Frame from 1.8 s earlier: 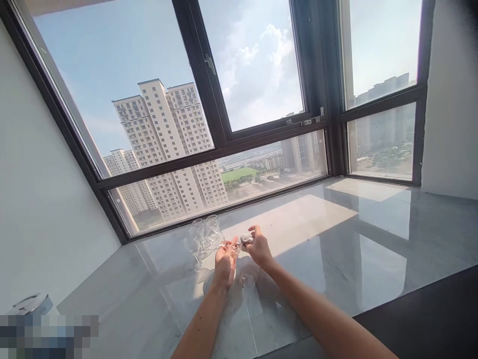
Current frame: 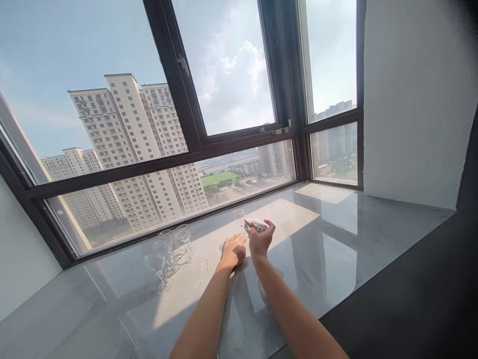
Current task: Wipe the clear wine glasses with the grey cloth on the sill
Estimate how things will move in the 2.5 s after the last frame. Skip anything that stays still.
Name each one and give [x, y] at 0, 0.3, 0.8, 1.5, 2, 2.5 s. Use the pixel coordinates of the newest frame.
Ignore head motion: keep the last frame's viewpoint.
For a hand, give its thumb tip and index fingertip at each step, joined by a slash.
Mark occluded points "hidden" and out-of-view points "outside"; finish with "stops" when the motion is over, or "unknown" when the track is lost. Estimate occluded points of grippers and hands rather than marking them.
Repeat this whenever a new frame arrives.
grey cloth: [255, 226] [246, 232] [241, 234] [230, 245] [230, 239] [235, 240]
clear wine glass: [181, 245] [181, 245] [183, 247] [214, 247] [222, 250] [217, 249]
left hand: [244, 246]/[248, 238] [215, 248]/[221, 246] [191, 253]/[183, 248] [210, 253]/[212, 256] [217, 262]/[220, 265] [211, 258]/[213, 262]
right hand: [254, 228]/[264, 221] [246, 235]/[253, 224] [241, 240]/[246, 227] [230, 247]/[232, 232] [235, 242]/[232, 229] [236, 243]/[238, 229]

